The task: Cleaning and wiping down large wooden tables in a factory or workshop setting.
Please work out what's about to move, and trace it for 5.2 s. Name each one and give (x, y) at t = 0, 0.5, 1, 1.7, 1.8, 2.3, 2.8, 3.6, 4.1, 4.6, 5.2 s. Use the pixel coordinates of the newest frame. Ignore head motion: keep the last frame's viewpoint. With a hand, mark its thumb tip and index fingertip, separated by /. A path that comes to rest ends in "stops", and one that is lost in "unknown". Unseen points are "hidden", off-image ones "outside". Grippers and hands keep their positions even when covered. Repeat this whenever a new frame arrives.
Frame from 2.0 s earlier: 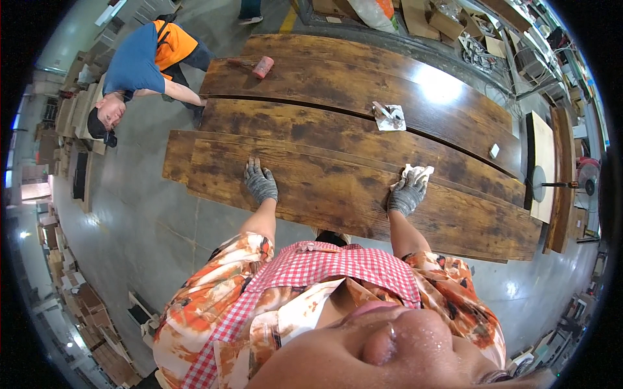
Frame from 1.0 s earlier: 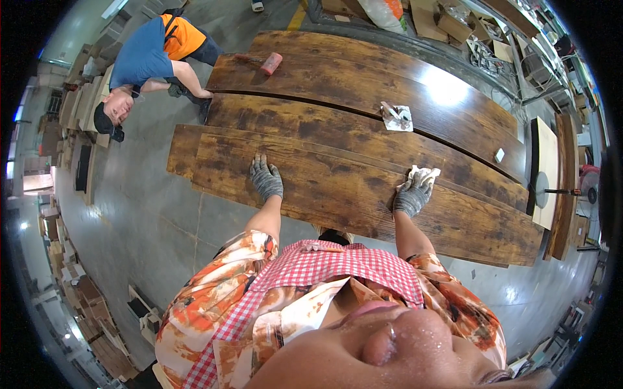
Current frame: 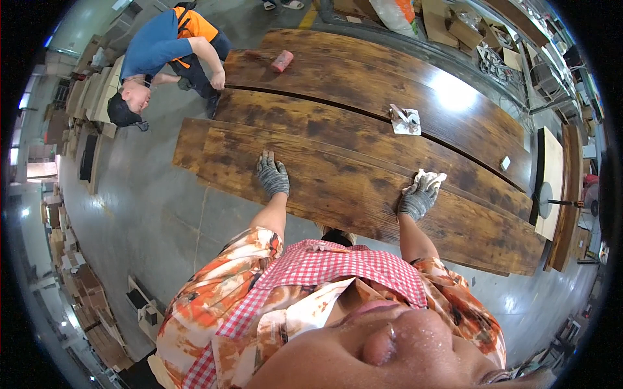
plastic bottle with red-yellow label: hidden hidden hidden hidden hidden hidden hidden (338, 3) (325, 44) (362, 11) (351, 19)
white bottle cap: hidden hidden hidden hidden hidden hidden hidden outside (311, 18) outside (337, 4)
left hand: (277, 162)/(270, 152) (277, 162)/(271, 152) (277, 162)/(271, 151) (279, 161)/(272, 151) (279, 161)/(272, 152) (278, 162)/(272, 151) (280, 157)/(271, 149) (348, 5)/outside (334, 34)/(326, 28) (366, 5)/outside (358, 14)/(340, 6)

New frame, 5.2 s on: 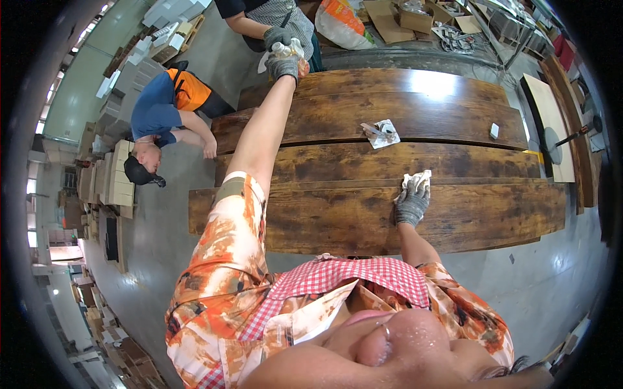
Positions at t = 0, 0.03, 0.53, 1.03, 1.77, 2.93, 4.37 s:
stained white wiping cloth: (416, 181) (409, 178) (413, 181) (417, 184) (413, 182) (408, 181) (347, 220)
plastic bottle with red-yellow label: (295, 60) (279, 59) (295, 81) (324, 88) (339, 87) (319, 200) (343, 187)
white bottle cap: (276, 53) (276, 53) (276, 65) (306, 65) (338, 49) (317, 196) (344, 181)
left hand: (298, 54)/(282, 53) (290, 56)/(274, 54) (301, 74)/(285, 76) (311, 83)/(309, 73) (342, 80)/(341, 67) (322, 198)/(318, 193) (353, 194)/(339, 186)
right hand: (405, 193)/(414, 180) (403, 191)/(411, 178) (407, 194)/(414, 182) (407, 193)/(414, 184) (405, 193)/(412, 180) (406, 193)/(413, 181) (411, 35)/(401, 28)

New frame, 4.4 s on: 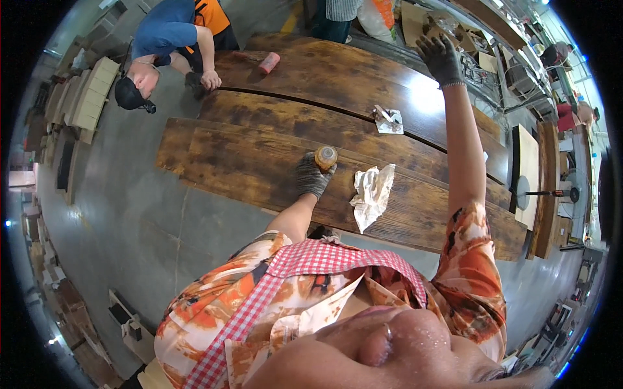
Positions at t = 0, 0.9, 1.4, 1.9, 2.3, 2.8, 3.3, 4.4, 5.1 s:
plastic bottle with red-yellow label: (325, 159) (316, 165) (304, 170) (306, 166) (310, 165) (301, 169) (299, 166) (300, 161) (296, 160)
white bottle cap: (327, 154) (318, 161) (306, 166) (306, 162) (311, 161) hidden hidden hidden hidden
left hand: (335, 168)/(321, 158) (324, 172)/(309, 161) (314, 175)/(299, 164) (317, 171)/(301, 161) (322, 171)/(306, 159) (311, 172)/(299, 161) (311, 167)/(299, 160) (311, 164)/(300, 155) (307, 165)/(294, 155)
right hand: (436, 43)/(430, 34) (406, 13)/(398, 11) (294, 132)/(290, 118) (333, 57)/(333, 58) (384, 40)/(383, 37) (298, 164)/(309, 155) (298, 164)/(298, 152) (297, 153)/(300, 143) (292, 154)/(302, 138)

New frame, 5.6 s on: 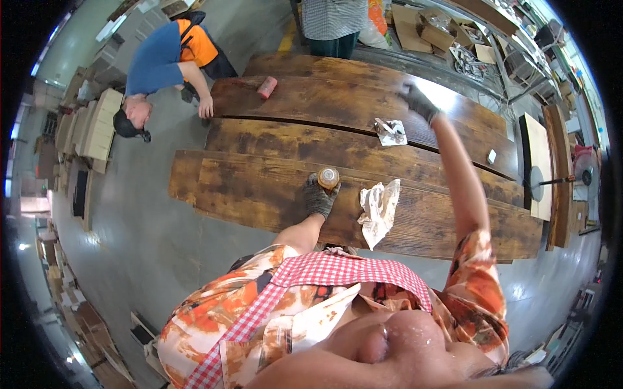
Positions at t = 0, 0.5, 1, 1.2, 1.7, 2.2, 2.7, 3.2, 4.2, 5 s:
plastic bottle with red-yellow label: (328, 180) (344, 185) (339, 186) (334, 183) (330, 181) (333, 180) (336, 177) (342, 176) (346, 153) hidden
white bottle cap: (329, 175) (347, 182) hidden hidden hidden hidden hidden hidden hidden hidden
left hand: (342, 190)/(330, 178) (339, 194)/(327, 184) (351, 188)/(342, 178) (348, 186)/(339, 176) (346, 183)/(336, 173) (346, 185)/(336, 175) (347, 182)/(337, 173) (351, 182)/(338, 173) (333, 152)/(313, 140) (327, 183)/(324, 170)
right hand: (399, 90)/(403, 87) (353, 59)/(351, 52) (338, 181)/(352, 173) (339, 179)/(344, 171) (336, 178)/(331, 170) (338, 176)/(334, 167) (339, 179)/(335, 164) (366, 159)/(364, 151) (415, 197)/(418, 190) (430, 198)/(436, 192)

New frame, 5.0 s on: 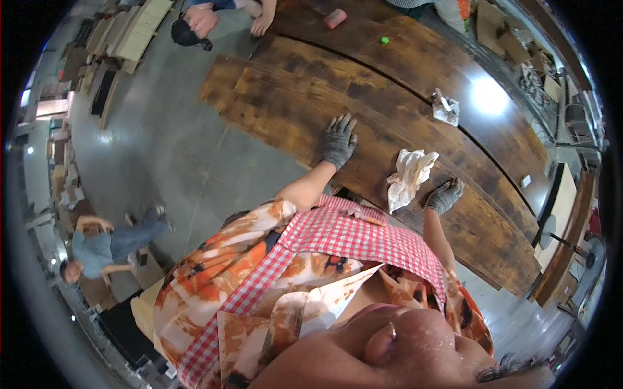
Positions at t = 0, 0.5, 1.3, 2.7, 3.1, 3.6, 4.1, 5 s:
right hand: (451, 181)/(458, 177) (516, 56)/(519, 54) (508, 33)/(514, 24) (524, 41)/(530, 36) (471, 14)/(479, 10) (496, 30)/(502, 27) (497, 31)/(501, 29) (503, 40)/(506, 38)

